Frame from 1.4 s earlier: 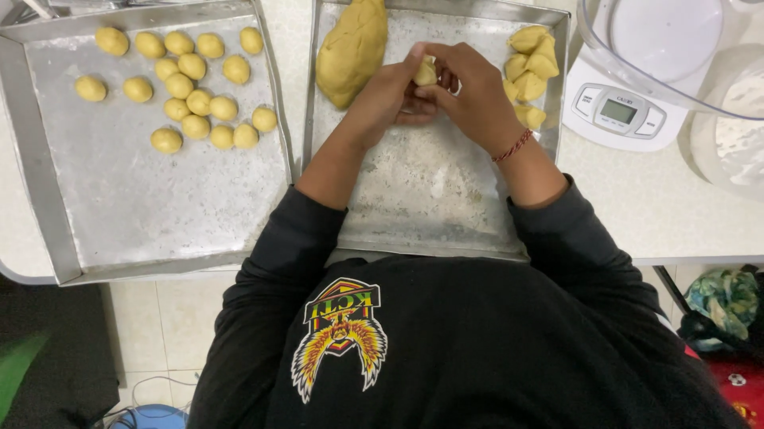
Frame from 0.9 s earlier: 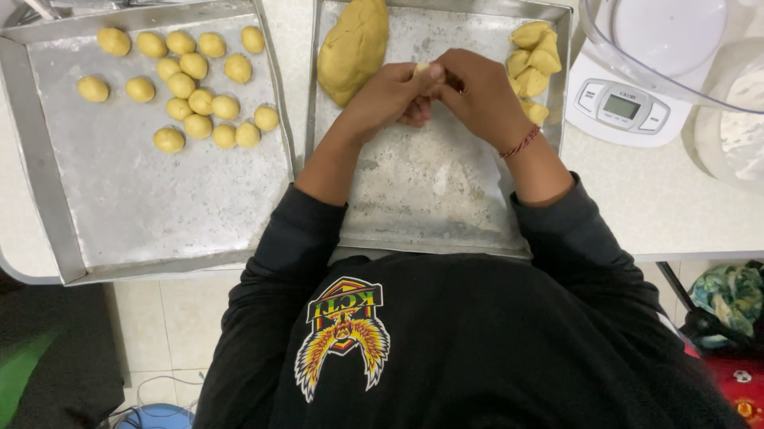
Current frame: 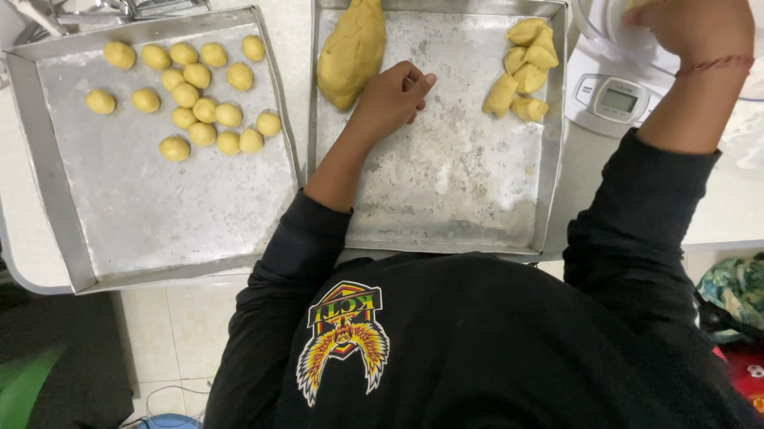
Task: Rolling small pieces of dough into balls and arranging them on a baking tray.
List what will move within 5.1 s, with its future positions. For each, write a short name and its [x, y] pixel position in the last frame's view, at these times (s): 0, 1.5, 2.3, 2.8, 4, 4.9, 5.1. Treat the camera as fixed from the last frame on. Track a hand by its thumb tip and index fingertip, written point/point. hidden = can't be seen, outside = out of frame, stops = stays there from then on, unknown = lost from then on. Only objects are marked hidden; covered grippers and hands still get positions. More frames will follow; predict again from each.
small yellow dough ball: [634, 11] [422, 81] [417, 79] [430, 80] [430, 80] [417, 61] [428, 71]
left hand: [433, 78]/[423, 93] [431, 53]/[428, 85] [421, 45]/[432, 75] [426, 47]/[449, 74] [433, 59]/[423, 87] [387, 32]/[435, 47] [399, 40]/[446, 45]
right hand: [594, 10]/outside [425, 84]/[437, 76] [430, 62]/[432, 73] [428, 59]/[444, 70] [439, 75]/[441, 74] [438, 47]/[438, 74] [430, 66]/[425, 69]

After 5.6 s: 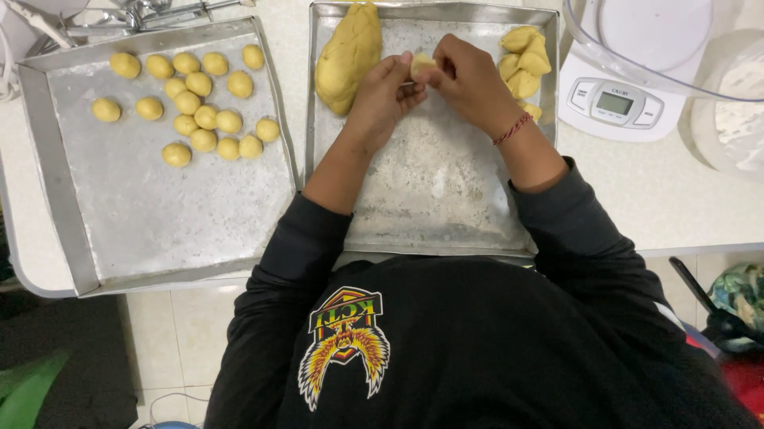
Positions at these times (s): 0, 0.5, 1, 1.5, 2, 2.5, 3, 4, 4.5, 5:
small yellow dough ball: [421, 68] [426, 73] [430, 65] [426, 59] [430, 70] [421, 68] [418, 63] [390, 97] [392, 93] [395, 89]
left hand: [410, 56]/[417, 70] [419, 60]/[423, 60] [427, 69]/[423, 56] [419, 67]/[420, 52] [426, 63]/[428, 50] [431, 69]/[436, 46] [392, 43]/[420, 50] [366, 31]/[393, 67] [376, 43]/[390, 81] [372, 31]/[410, 61]
right hand: [426, 72]/[445, 73] [427, 55]/[449, 84] [435, 40]/[453, 85] [458, 35]/[448, 73] [429, 51]/[454, 82] [430, 48]/[454, 75] [410, 70]/[411, 38] [393, 90]/[385, 74] [400, 96]/[390, 82] [392, 86]/[388, 66]

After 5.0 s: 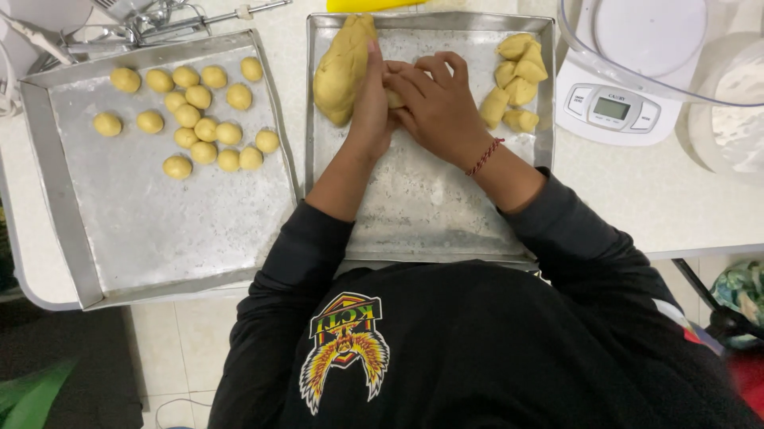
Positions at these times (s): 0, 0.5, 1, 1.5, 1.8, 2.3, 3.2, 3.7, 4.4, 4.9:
left hand: [371, 42]/[409, 69] [361, 51]/[412, 72] [349, 48]/[397, 79] [347, 45]/[406, 74] [353, 57]/[419, 74] [357, 42]/[410, 64] [373, 47]/[409, 70] [362, 55]/[409, 68] stops
right hand: [391, 95]/[387, 76] [392, 97]/[382, 88] [400, 102]/[384, 73] [379, 105]/[376, 82] [403, 106]/[390, 104] [391, 112]/[383, 77] [397, 99]/[386, 74] [396, 90]/[385, 80] [399, 104]/[383, 86] [401, 104]/[385, 90]

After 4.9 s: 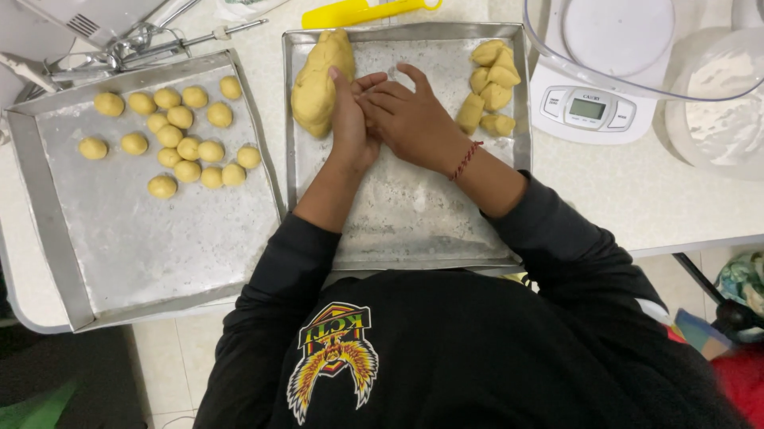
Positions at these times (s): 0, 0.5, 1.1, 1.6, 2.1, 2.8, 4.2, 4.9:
small yellow dough ball: hidden [379, 102] [372, 118] [371, 113] [387, 81] hidden [370, 105] [370, 109]
left hand: [330, 70]/[382, 78] [328, 66]/[390, 70] [335, 67]/[385, 75] [335, 71]/[379, 74] [368, 66]/[405, 80] [343, 66]/[390, 87] [343, 66]/[389, 79] [333, 69]/[391, 76]
right hand: [375, 116]/[358, 103] [373, 121]/[368, 91] [381, 114]/[359, 108] [376, 111]/[360, 103] [381, 97]/[378, 57] [374, 101]/[365, 102] [368, 105]/[362, 87] [368, 108]/[359, 95]

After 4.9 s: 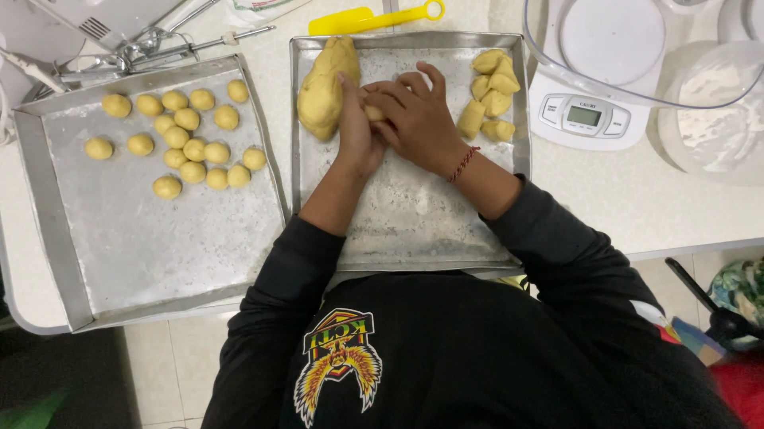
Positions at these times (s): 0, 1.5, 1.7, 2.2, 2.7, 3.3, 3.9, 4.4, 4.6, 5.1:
small yellow dough ball: [375, 112] [370, 135] [377, 123] [378, 88] [381, 95] [380, 93] [379, 95] [386, 74] [413, 60] [417, 69]
left hand: [340, 74]/[395, 81] [333, 93]/[376, 97] [351, 81]/[380, 91] [364, 37]/[387, 63] [352, 44]/[382, 75] [348, 42]/[386, 65] [340, 41]/[393, 55] [334, 40]/[385, 50] [344, 47]/[393, 59] [349, 44]/[393, 59]
right hand: [373, 111]/[365, 98] [369, 141]/[357, 125] [379, 135]/[361, 115] [381, 109]/[365, 74] [386, 102]/[368, 77] [387, 108]/[366, 78] [379, 98]/[368, 80] [371, 82]/[379, 67] [401, 74]/[411, 46] [401, 42]/[414, 84]

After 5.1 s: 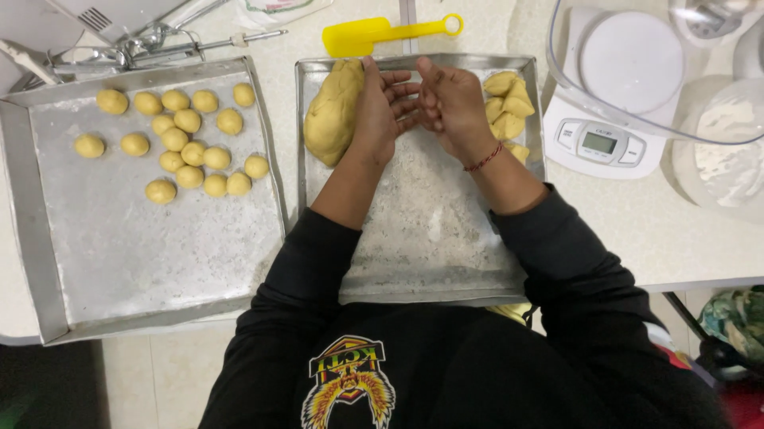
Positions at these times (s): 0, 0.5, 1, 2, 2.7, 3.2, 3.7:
small yellow dough ball: [435, 88] [438, 96] [428, 81] [401, 110] [409, 126] [398, 132] hidden
left hand: [364, 57]/[407, 75] [365, 57]/[411, 75] [364, 57]/[403, 77] [368, 59]/[416, 68] [336, 56]/[405, 23] [332, 62]/[412, 43] [378, 107]/[387, 46]
right hand: [420, 59]/[431, 103] [439, 52]/[432, 78] [437, 56]/[417, 58] [422, 85]/[405, 57] [420, 99]/[410, 34] [379, 142]/[384, 60] [396, 156]/[397, 61]

